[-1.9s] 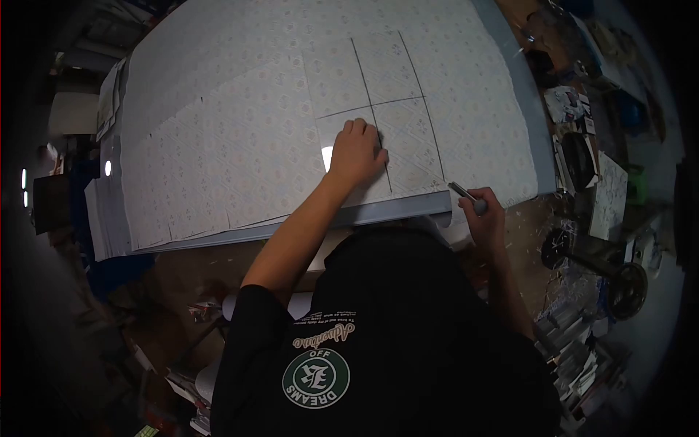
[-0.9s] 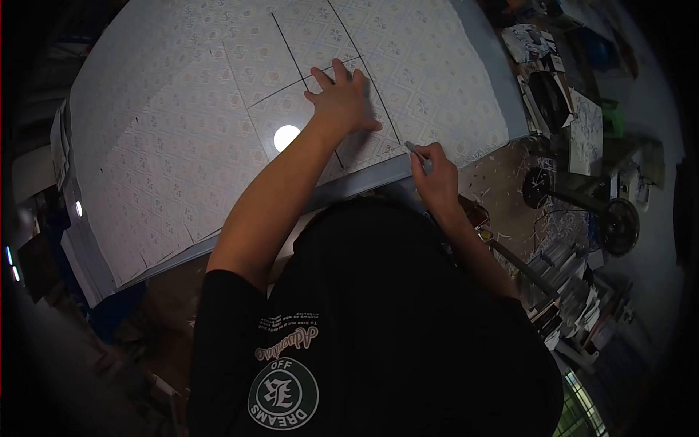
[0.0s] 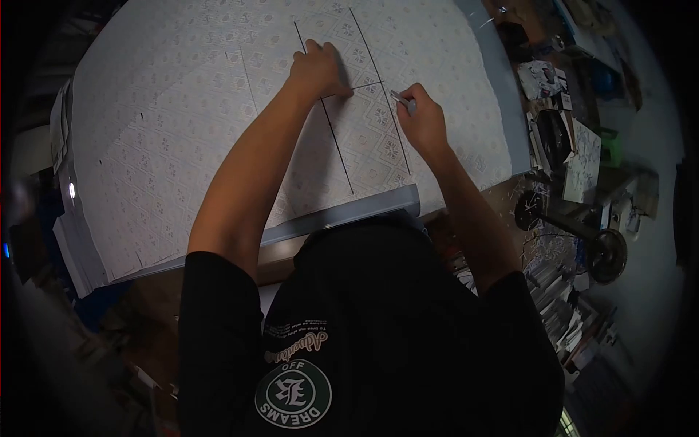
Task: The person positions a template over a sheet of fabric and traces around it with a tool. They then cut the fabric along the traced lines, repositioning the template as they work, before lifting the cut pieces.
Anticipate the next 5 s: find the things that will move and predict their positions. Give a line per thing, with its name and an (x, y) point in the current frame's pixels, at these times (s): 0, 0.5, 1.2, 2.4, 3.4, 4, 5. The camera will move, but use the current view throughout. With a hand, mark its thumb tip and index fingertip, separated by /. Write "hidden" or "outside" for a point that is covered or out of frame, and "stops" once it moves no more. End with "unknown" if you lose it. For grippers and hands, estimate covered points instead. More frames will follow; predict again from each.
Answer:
grey utility knife: (403, 101) (365, 10) (371, 3) (314, 12) (428, 175) (380, 193) (310, 218)
left hand: (346, 93)/(327, 52) (345, 94)/(324, 48) (345, 98)/(327, 47) (338, 107)/(330, 85) (341, 173)/(316, 116) (341, 172)/(313, 120) (303, 178)/(309, 125)
right hand: (398, 102)/(404, 97) (360, 13)/(367, 8) (368, 5)/outside (310, 20)/(309, 14) (432, 178)/(428, 173) (383, 194)/(380, 191) (310, 222)/(306, 216)

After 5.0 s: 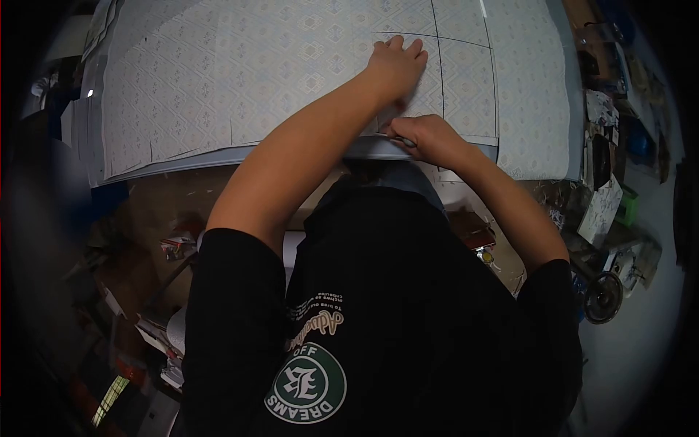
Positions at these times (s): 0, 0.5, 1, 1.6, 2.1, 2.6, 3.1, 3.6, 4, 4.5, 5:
grey utility knife: (399, 139) (394, 146) (383, 146) (378, 90) (373, 23) (391, 38) (408, 55) (393, 53) (396, 13) outside (373, 1)
clear template with black lines: (438, 38) (438, 38) (438, 38) (438, 38) (438, 38) (438, 38) (438, 38) (428, 20) outside outside outside
left hand: (395, 102)/(420, 54) (398, 103)/(421, 58) (402, 107)/(421, 63) (396, 49)/(406, 31) (390, 17)/(398, 3) (395, 1)/outside outside (351, 82)/(350, 46) (387, 110)/(370, 62) (389, 134)/(385, 87) (392, 129)/(388, 88)
right hand: (396, 144)/(396, 135) (392, 150)/(395, 142) (377, 148)/(384, 143) (372, 87)/(382, 83) (369, 23)/(376, 21) outside (401, 58)/(406, 42) (384, 70)/(386, 48) (395, 36)/(393, 16) outside (370, 26)/(367, 4)

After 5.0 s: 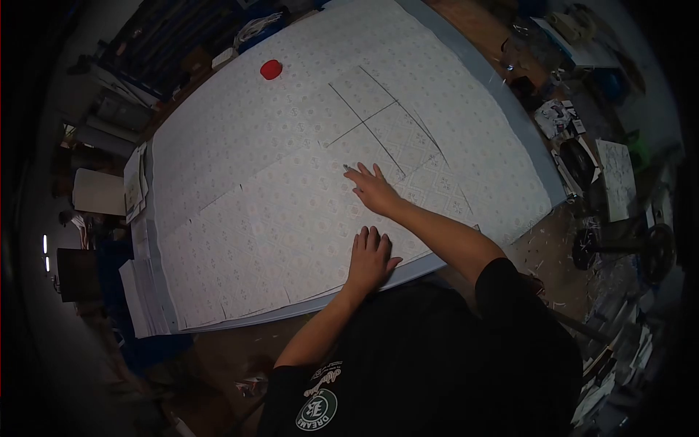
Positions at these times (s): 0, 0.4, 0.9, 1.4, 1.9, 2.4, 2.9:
grey utility knife: (348, 169) (329, 141) (425, 122) (469, 151) (472, 148) (407, 193) (380, 233)
clear template with black lines: (364, 121) (347, 98) (349, 95) (352, 89) stops
rectangular patterned fabric piece: (413, 208) (413, 208) (413, 208) (411, 200) (250, 198) (209, 282) (235, 271)
left hand: (399, 262)/(384, 235) (396, 263)/(386, 235) (398, 254)/(406, 232) (402, 240)/(412, 216) (219, 274)/(204, 258) (289, 282)/(295, 264) (311, 294)/(315, 280)
right hand: (355, 190)/(346, 174) (338, 158)/(328, 146) (418, 135)/(413, 118) (462, 158)/(462, 143) (466, 154)/(467, 141) (401, 200)/(401, 187) (373, 240)/(373, 227)

